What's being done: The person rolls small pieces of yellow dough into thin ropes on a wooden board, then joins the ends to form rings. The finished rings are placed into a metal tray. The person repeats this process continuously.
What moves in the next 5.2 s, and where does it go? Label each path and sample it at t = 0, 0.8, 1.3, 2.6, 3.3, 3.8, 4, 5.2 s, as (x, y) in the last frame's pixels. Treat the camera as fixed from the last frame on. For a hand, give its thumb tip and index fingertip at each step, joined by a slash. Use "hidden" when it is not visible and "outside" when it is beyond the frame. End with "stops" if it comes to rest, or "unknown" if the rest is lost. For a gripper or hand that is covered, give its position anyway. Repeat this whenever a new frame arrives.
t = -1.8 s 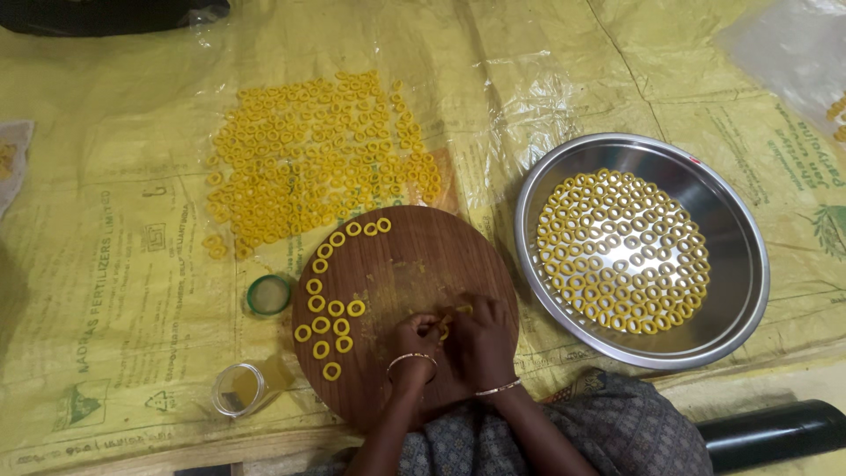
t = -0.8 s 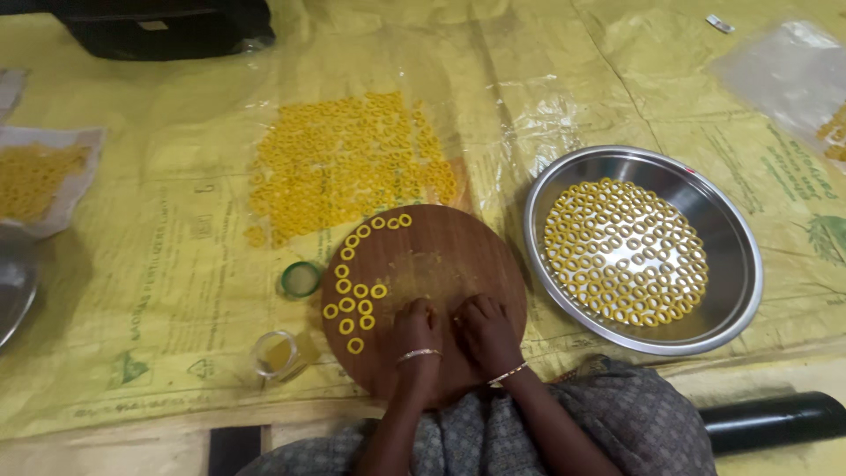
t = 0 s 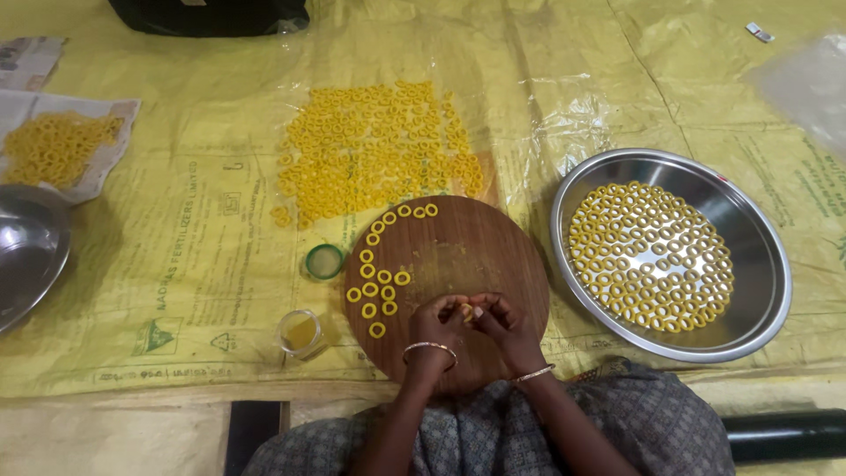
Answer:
yellow dough ring: (467, 311) (481, 305) (483, 301) (483, 304) (485, 298) (497, 295) (504, 295) (444, 199)
left hand: (465, 308)/(465, 301) (467, 298)/(472, 296) (468, 296)/(471, 292) (476, 306)/(476, 300) (473, 300)/(470, 287) (479, 303)/(477, 298) (486, 309)/(478, 293) (448, 276)/(448, 272)
right hand: (476, 312)/(471, 303) (493, 305)/(485, 299) (494, 301)/(487, 291) (492, 304)/(488, 287) (495, 302)/(488, 299) (496, 306)/(491, 300) (498, 308)/(497, 302) (451, 207)/(453, 207)

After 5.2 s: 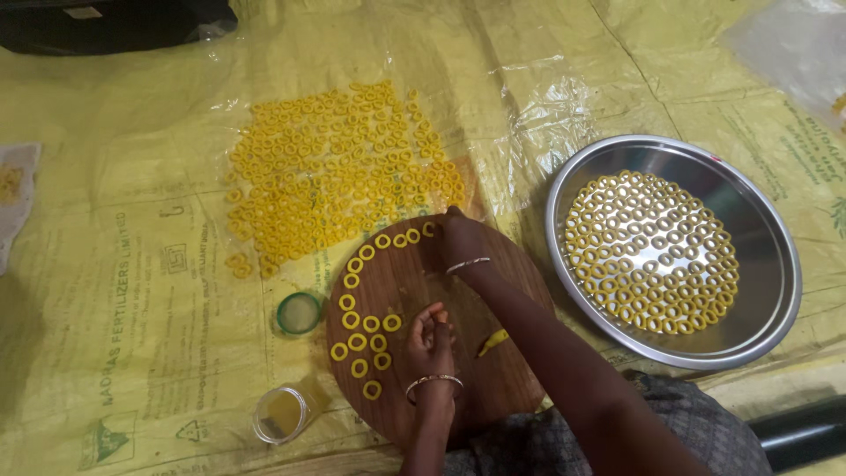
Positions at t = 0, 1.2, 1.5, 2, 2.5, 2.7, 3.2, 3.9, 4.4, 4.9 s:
yellow dough rope: (494, 341) (465, 363) (462, 360) (458, 356) (459, 352) (457, 355) (461, 358) (456, 348) stops
left hand: (444, 315)/(442, 307) (353, 367)/(356, 351) (366, 351)/(370, 341) (376, 345)/(381, 335) (379, 345)/(385, 338) (383, 345)/(388, 336) (384, 341)/(389, 336) stops
right hand: (435, 228)/(437, 227) (465, 403)/(459, 365) (438, 375)/(432, 334) (450, 412)/(444, 367) (453, 390)/(445, 351) (454, 394)/(445, 354) (459, 398)/(455, 358) (454, 368)/(451, 329) (451, 369)/(455, 328) (454, 365)/(460, 325)

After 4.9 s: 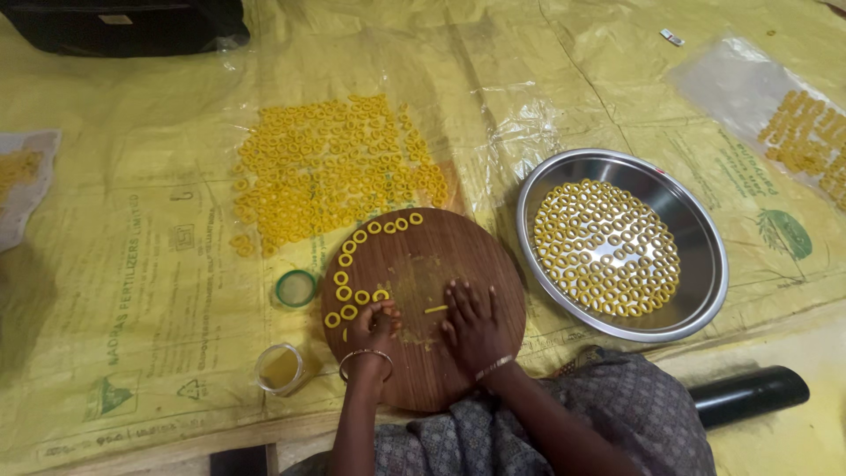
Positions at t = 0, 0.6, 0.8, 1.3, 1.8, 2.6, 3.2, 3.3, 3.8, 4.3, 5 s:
yellow dough rope: (447, 307) (450, 300) (455, 310) (457, 310) (464, 308) (465, 299) (469, 303) (472, 308) (473, 299) (488, 297) (496, 295)
left hand: (388, 308)/(392, 305) (385, 307)/(385, 302) (385, 307)/(381, 299) (383, 308)/(380, 300) (383, 309)/(375, 299) (384, 308)/(375, 299) (384, 307)/(376, 299) (385, 307)/(377, 299) (432, 313)/(430, 306) (465, 303)/(456, 304) (473, 299)/(466, 297)
right hand: (446, 324)/(451, 288) (452, 313)/(454, 279) (460, 338)/(460, 304) (467, 338)/(465, 304) (474, 335)/(472, 300) (475, 309)/(474, 277) (483, 320)/(482, 288) (488, 334)/(485, 301) (520, 298)/(521, 286) (491, 324)/(484, 317) (499, 317)/(492, 313)

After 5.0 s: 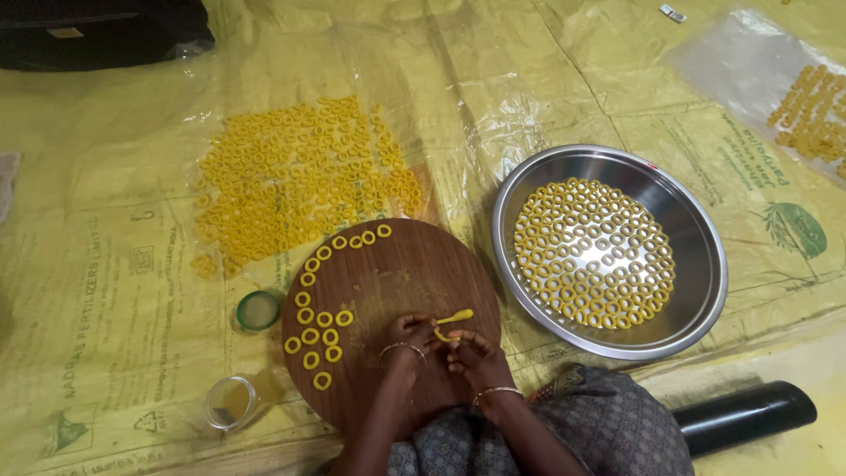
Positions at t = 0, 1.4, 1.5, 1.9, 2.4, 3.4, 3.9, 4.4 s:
yellow dough ring: (442, 336) (444, 327) (444, 323) (435, 324) (428, 321) (440, 330) (439, 335) (434, 322)
right hand: (454, 342)/(449, 337) (456, 332)/(449, 314) (452, 327)/(448, 308) (450, 330)/(447, 316) (449, 332)/(446, 320) (448, 328)/(445, 323) (452, 328)/(445, 326) (450, 326)/(444, 319)

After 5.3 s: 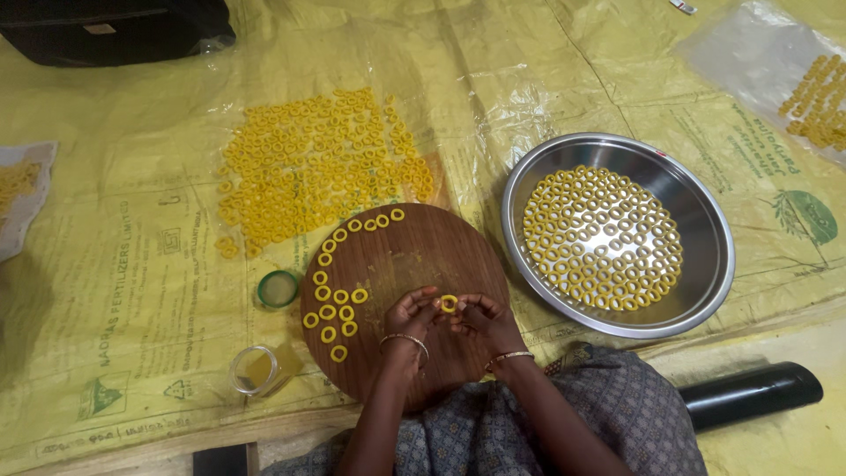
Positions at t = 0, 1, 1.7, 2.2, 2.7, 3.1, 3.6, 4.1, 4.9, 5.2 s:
yellow dough ring: (448, 303) (434, 326) (429, 328) (455, 319) (410, 253) (392, 202) (402, 204) stops
yellow dough rope: hidden (457, 295) (457, 295) (457, 295) (457, 295) (457, 295) (457, 295) (452, 295) (402, 309) (399, 307)
left hand: (437, 301)/(435, 291) (403, 336)/(388, 312) (397, 337)/(385, 314) (405, 279)/(400, 253) (280, 276)/(282, 265) (306, 264)/(308, 253) (308, 264)/(309, 254) (323, 279)/(328, 271) stops
right hand: (464, 305)/(458, 303) (458, 318)/(454, 313) (454, 319)/(449, 317) (475, 315)/(472, 313) (435, 250)/(437, 250) (418, 199)/(420, 197) (434, 202)/(430, 198) (460, 303)/(451, 289) (395, 354)/(393, 314) (383, 325)/(378, 287)

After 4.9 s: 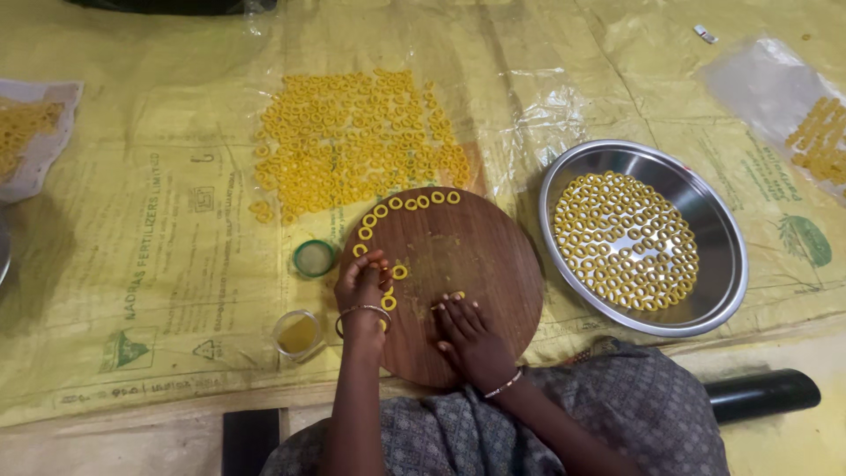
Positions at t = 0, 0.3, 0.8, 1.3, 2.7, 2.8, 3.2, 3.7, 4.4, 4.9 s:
yellow dough rope: (451, 299) (447, 297) (442, 294) (446, 300) (451, 287) (456, 286) (452, 285) (459, 295) (460, 288) (459, 281)
left hand: (375, 262)/(379, 254) (377, 262)/(381, 254) (380, 262)/(383, 256) (384, 263)/(387, 256) (391, 268)/(397, 263) stops
right hand: (441, 343)/(444, 303) (430, 314)/(428, 274) (440, 319)/(438, 284) (450, 329)/(449, 293) (452, 297)/(454, 267) (457, 304)/(458, 272) (457, 302)/(459, 267) (483, 316)/(476, 290) (470, 312)/(473, 277) (469, 296)/(471, 263)

